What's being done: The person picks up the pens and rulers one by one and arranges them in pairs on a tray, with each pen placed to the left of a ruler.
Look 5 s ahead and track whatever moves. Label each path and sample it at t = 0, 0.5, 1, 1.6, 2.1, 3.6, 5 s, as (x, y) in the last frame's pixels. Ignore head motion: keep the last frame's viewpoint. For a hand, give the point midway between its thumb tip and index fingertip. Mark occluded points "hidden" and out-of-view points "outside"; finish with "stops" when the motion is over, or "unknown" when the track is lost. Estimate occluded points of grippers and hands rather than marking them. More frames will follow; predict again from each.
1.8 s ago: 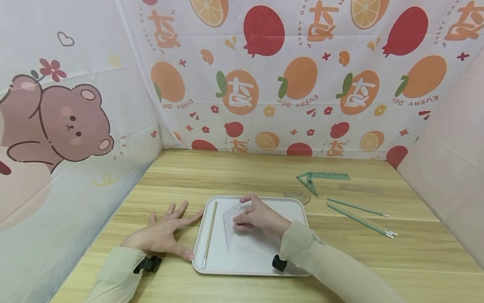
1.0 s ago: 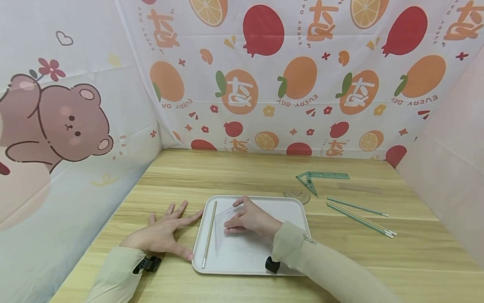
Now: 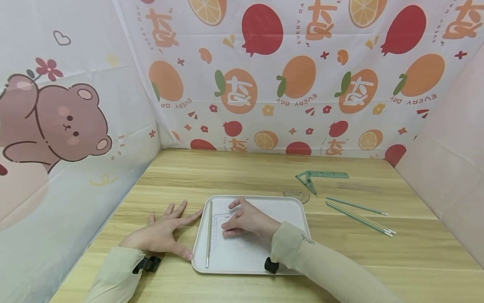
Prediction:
right hand: (212, 218) (211, 220) (214, 219) (219, 219) (232, 217) (280, 208) (324, 198)

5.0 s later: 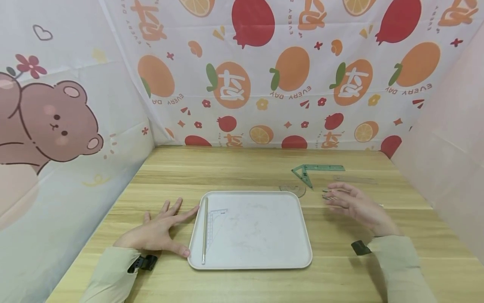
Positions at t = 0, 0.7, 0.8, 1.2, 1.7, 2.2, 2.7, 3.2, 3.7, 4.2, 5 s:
right hand: (319, 192) (331, 195) (331, 194) (334, 198) (334, 200) (332, 203) (334, 206) (334, 207) (329, 207) (324, 207) (322, 203)

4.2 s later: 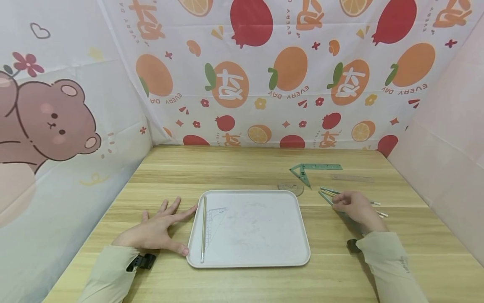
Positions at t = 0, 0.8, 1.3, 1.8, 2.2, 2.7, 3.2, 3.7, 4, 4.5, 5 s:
green pencil: (340, 211) (339, 210) (336, 205) (333, 205) (332, 205) (329, 205) (327, 206) (322, 206) (319, 207) (314, 208) (305, 208)
right hand: (322, 205) (320, 202) (318, 195) (318, 192) (318, 191) (316, 191) (315, 191) (312, 191) (307, 191) (303, 192) (293, 194)

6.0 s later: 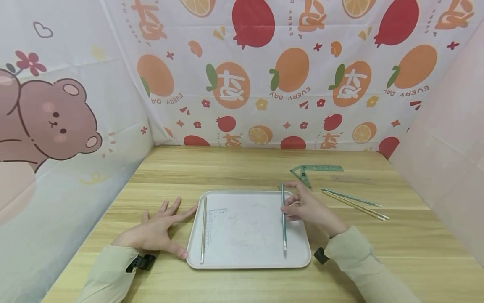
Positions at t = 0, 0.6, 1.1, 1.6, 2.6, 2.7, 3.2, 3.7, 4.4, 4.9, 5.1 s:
green pencil: (284, 218) (271, 221) (263, 222) (253, 224) (237, 227) (235, 227) (232, 227) stops
right hand: (271, 197) (256, 201) (248, 203) (236, 204) (220, 209) (219, 209) (216, 210) (214, 211) (214, 209) (222, 203) (225, 199)

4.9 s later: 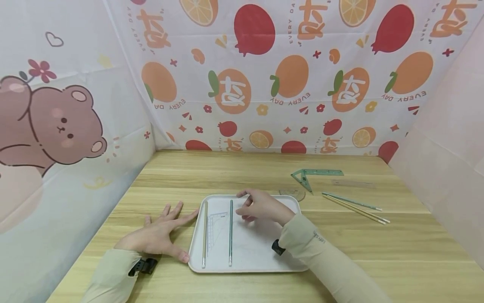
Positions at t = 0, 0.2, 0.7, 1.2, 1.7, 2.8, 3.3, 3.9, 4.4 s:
right hand: (224, 207) (227, 203) (239, 193) (250, 185) (264, 181) (280, 189) stops

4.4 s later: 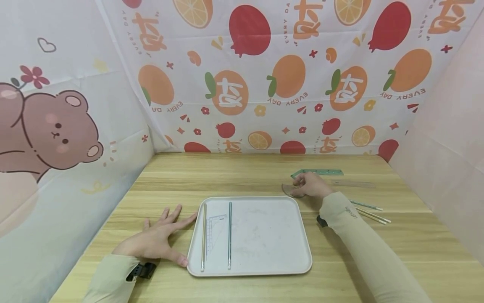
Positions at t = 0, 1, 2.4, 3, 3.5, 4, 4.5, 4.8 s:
clear protractor: (293, 190) (298, 188) (297, 189) (290, 194) (282, 201) (271, 208) (263, 213) (258, 216)
right hand: (280, 189) (285, 184) (288, 183) (281, 185) (272, 190) (261, 198) (252, 204) (248, 207)

